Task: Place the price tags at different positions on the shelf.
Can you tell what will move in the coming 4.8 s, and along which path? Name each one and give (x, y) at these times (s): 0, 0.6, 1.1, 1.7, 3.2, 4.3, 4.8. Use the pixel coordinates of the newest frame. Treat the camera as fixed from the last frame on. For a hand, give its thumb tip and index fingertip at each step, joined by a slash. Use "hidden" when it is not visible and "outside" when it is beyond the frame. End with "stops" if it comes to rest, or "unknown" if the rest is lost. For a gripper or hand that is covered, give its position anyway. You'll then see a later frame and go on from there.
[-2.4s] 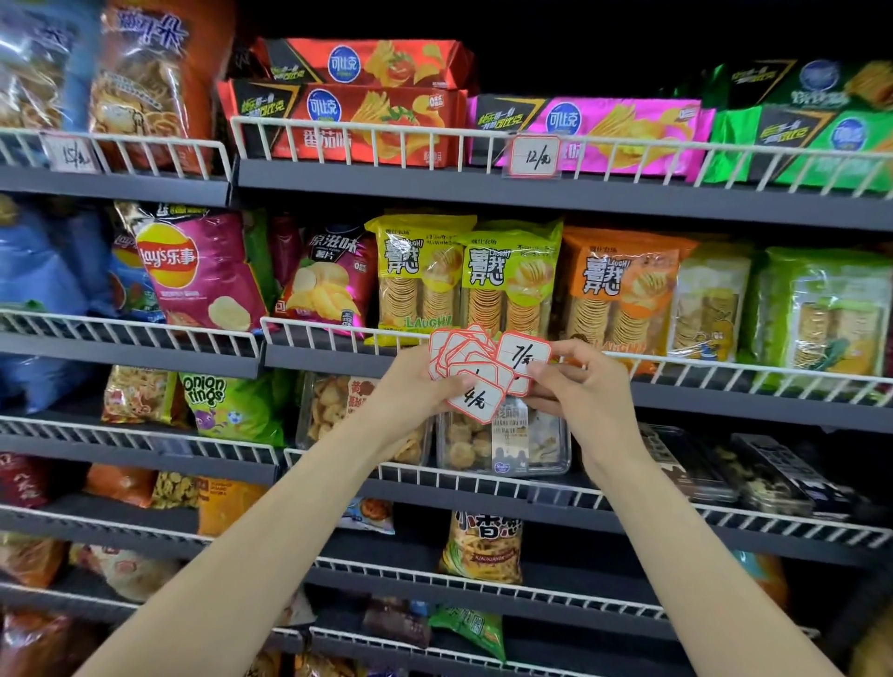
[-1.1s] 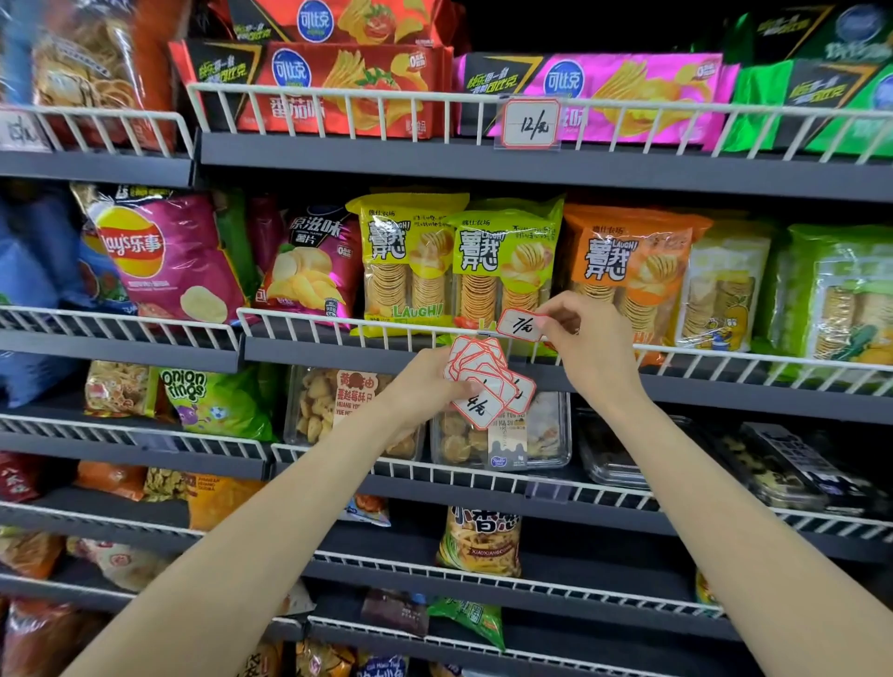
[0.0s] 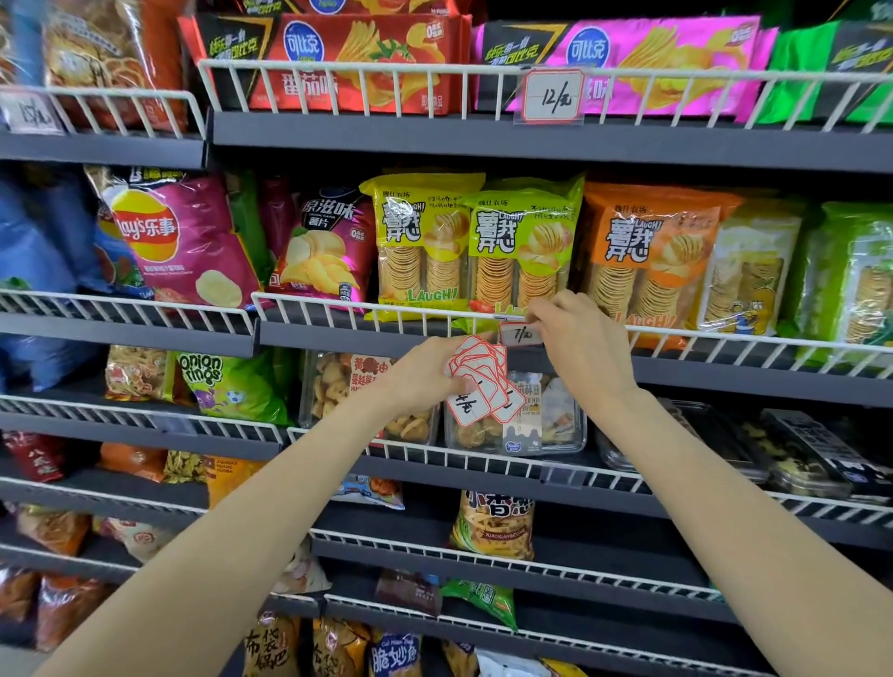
bunch of red-bordered price tags: (483, 380) (481, 385) (482, 384) (466, 350) (450, 427) (440, 430) (425, 423)
9 yuan price tag: hidden hidden hidden hidden hidden (474, 445) (504, 445)
left hand: (475, 383)/(488, 338) (472, 389)/(492, 335) (475, 387)/(492, 332) (467, 360)/(470, 335) (445, 424)/(445, 411) (462, 440)/(458, 422) (447, 429)/(445, 428)
right hand: (548, 350)/(536, 327) (551, 357)/(541, 334) (581, 375)/(550, 338) (538, 350)/(537, 335) (522, 434)/(532, 378) (515, 442)/(489, 453) (507, 442)/(518, 430)

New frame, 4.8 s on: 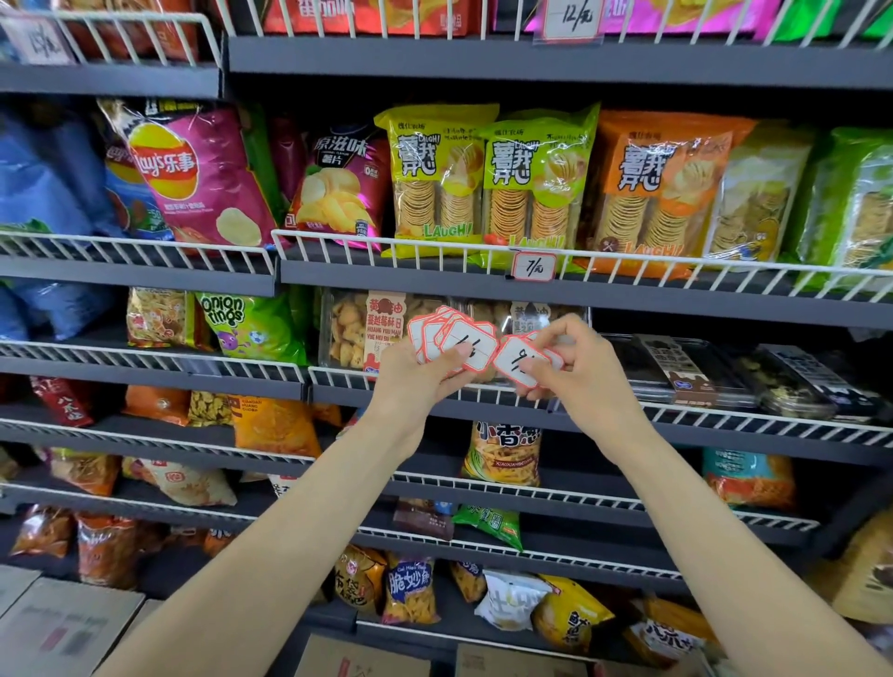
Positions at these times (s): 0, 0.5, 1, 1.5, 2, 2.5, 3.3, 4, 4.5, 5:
bunch of red-bordered price tags: (449, 342) (452, 339) (448, 339) (447, 343) (458, 340) (463, 356) (525, 420) (550, 430) (559, 430) (547, 437)
14 yuan price tag: (470, 345) (507, 338) (514, 343) (525, 333) (513, 330) (506, 346) (570, 390) (588, 388) (587, 387) (573, 400)
left hand: (470, 347)/(468, 344) (468, 334)/(477, 331) (459, 337)/(471, 328) (457, 341)/(463, 338) (472, 343)/(480, 336) (469, 354)/(478, 346) (519, 416)/(525, 418) (544, 426)/(542, 421) (555, 425)/(550, 425) (544, 430)/(539, 432)
right hand: (525, 359)/(535, 347) (517, 348)/(530, 360) (520, 351)/(537, 356) (529, 344)/(542, 351) (520, 333)/(532, 344) (510, 352)/(508, 355) (579, 399)/(582, 400) (596, 395)/(598, 396) (600, 388)/(592, 385) (588, 399)/(585, 396)

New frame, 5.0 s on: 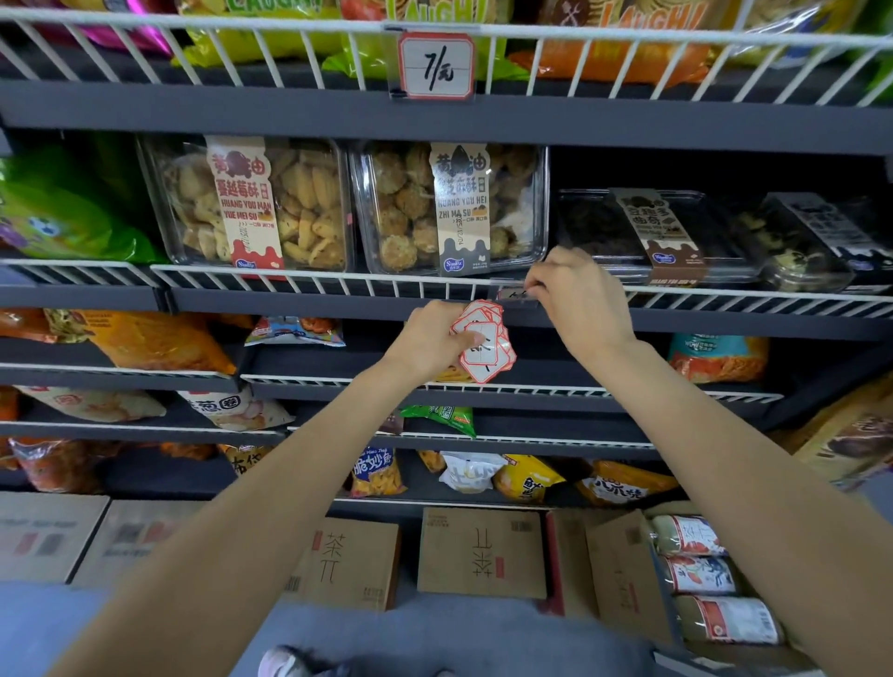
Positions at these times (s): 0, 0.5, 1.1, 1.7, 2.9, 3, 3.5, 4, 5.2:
bunch of red-bordered price tags: (483, 341) (482, 335) (462, 294) (125, 309) outside outside outside outside outside
14 yuan price tag: (515, 293) (514, 296) (503, 290) (422, 325) hidden hidden hidden hidden hidden
left hand: (479, 332)/(474, 334) (478, 328)/(474, 329) (456, 291)/(458, 289) (128, 308)/(142, 288) outside outside outside outside outside
right hand: (538, 287)/(534, 283) (571, 316)/(548, 299) (519, 290)/(520, 296) (149, 308)/(147, 295) outside outside outside outside outside

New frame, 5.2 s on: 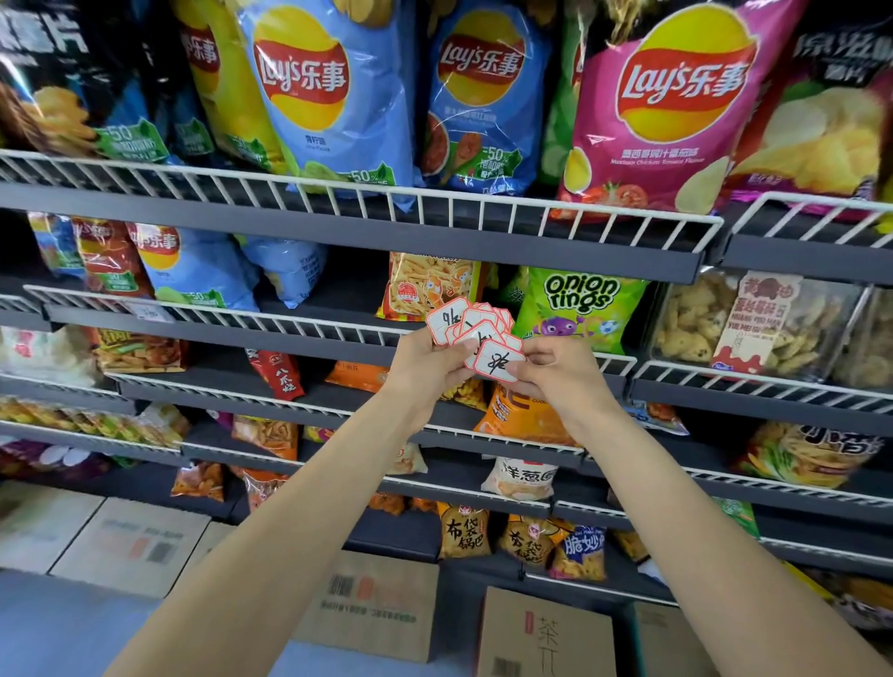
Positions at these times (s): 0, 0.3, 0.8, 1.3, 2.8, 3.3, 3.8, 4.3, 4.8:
bunch of red-bordered price tags: (479, 338) (475, 341) (475, 342) (474, 346) (492, 397) (470, 406) (496, 389) (500, 381) (486, 389)
9 yuan price tag: (449, 320) (441, 322) (445, 323) (445, 329) (479, 361) (527, 334) (517, 344) (516, 338) (511, 336)
8 yuan price tag: (498, 360) (506, 364) (506, 357) (497, 357) (500, 404) (478, 415) (507, 401) (510, 391) (496, 398)
left hand: (474, 343)/(477, 331) (476, 354)/(471, 334) (474, 353)/(479, 336) (470, 352)/(476, 345) (489, 389)/(487, 394) (465, 402)/(451, 412) (495, 390)/(485, 351) (497, 381)/(494, 368) (485, 392)/(485, 367)
right hand: (506, 369)/(502, 351) (514, 373)/(505, 343) (511, 362)/(506, 341) (503, 362)/(504, 347) (482, 345)/(483, 351) (537, 321)/(534, 329) (528, 331)/(522, 330) (539, 327)/(525, 325) (535, 326)/(520, 318)

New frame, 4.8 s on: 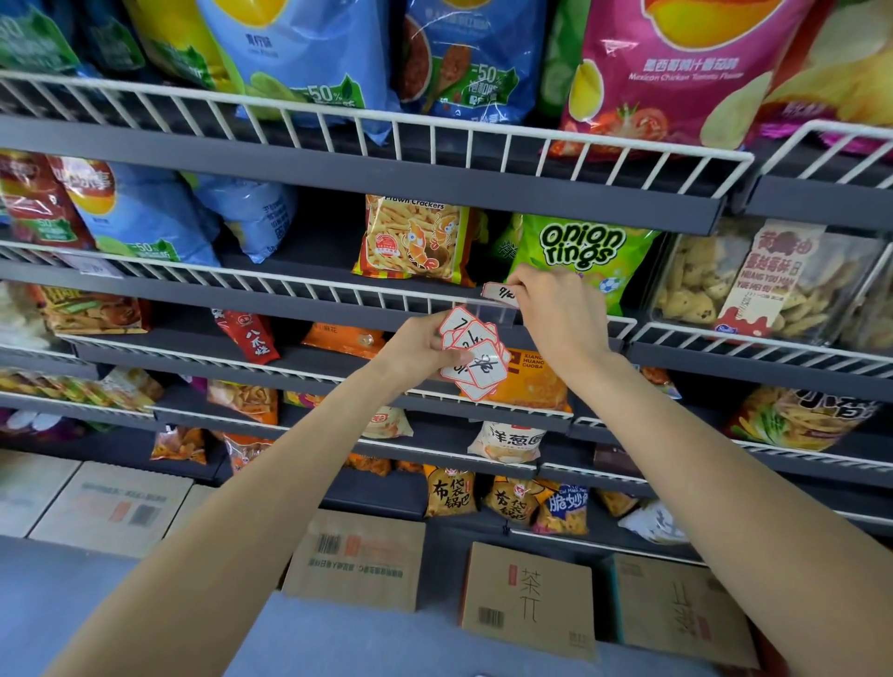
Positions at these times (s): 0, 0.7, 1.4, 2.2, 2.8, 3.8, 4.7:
bunch of red-bordered price tags: (473, 353) (464, 363) (448, 367) (453, 352) (410, 291) hidden hidden
9 yuan price tag: (502, 295) (493, 299) (486, 315) (486, 315) (490, 318) hidden hidden
8 yuan price tag: (484, 363) (475, 373) (458, 383) (464, 367) (423, 295) hidden hidden
left hand: (472, 357)/(473, 329) (464, 366)/(465, 315) (445, 371)/(460, 315) (452, 355)/(459, 302) (399, 291)/(388, 270) unknown
right hand: (528, 284)/(512, 275) (518, 293)/(506, 286) (527, 328)/(512, 319) (531, 326)/(509, 304) (499, 341)/(497, 324) unknown

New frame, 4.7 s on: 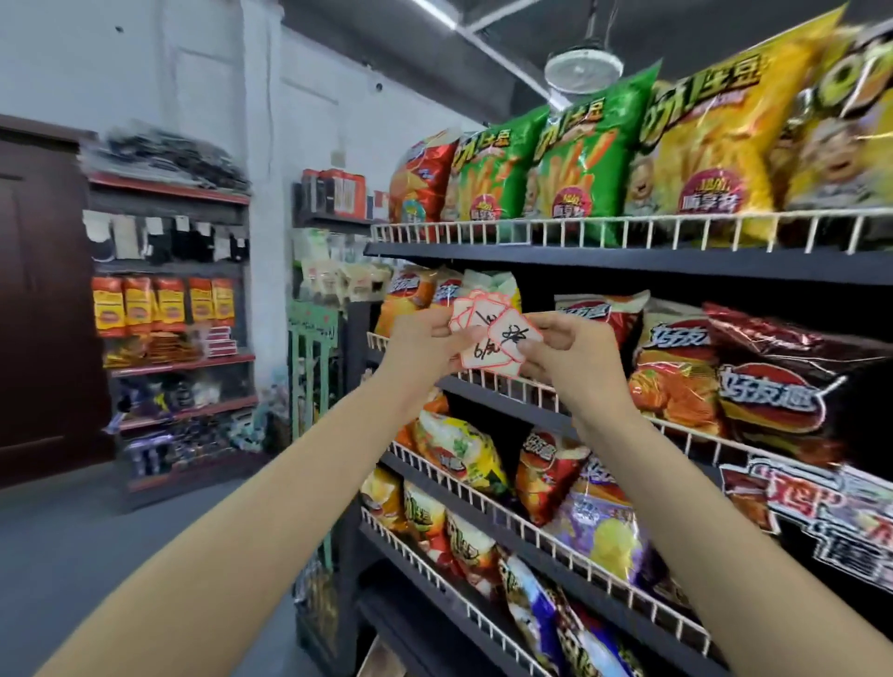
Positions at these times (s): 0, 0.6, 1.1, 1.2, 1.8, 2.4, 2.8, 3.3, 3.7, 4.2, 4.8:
bunch of red-bordered price tags: (491, 332) (456, 286) (481, 290) (492, 292) (506, 308) (507, 256) (506, 261) (487, 268) (487, 267) (488, 266) (492, 261)
8 yuan price tag: (515, 334) (505, 301) (508, 290) (521, 289) (536, 301) (535, 219) (531, 210) (516, 211) (518, 230) stops
left hand: (482, 334)/(483, 322) (450, 290)/(455, 275) (476, 297)/(483, 282) (486, 300)/(495, 285) (504, 314)/(510, 297) (501, 254)/(505, 230) (500, 259)/(500, 225) (483, 267)/(496, 229) (482, 268)/(497, 230) (483, 266)/(498, 228) (494, 262)/(494, 249)
right hand: (521, 341)/(512, 326) (505, 303)/(483, 296) (496, 286)/(493, 292) (510, 283)/(508, 290) (519, 299)/(530, 306) (530, 211)/(530, 208) (526, 202)/(526, 196) (509, 199)/(510, 199) (511, 210)/(515, 203) (514, 214)/(516, 209) (499, 247)/(506, 251)

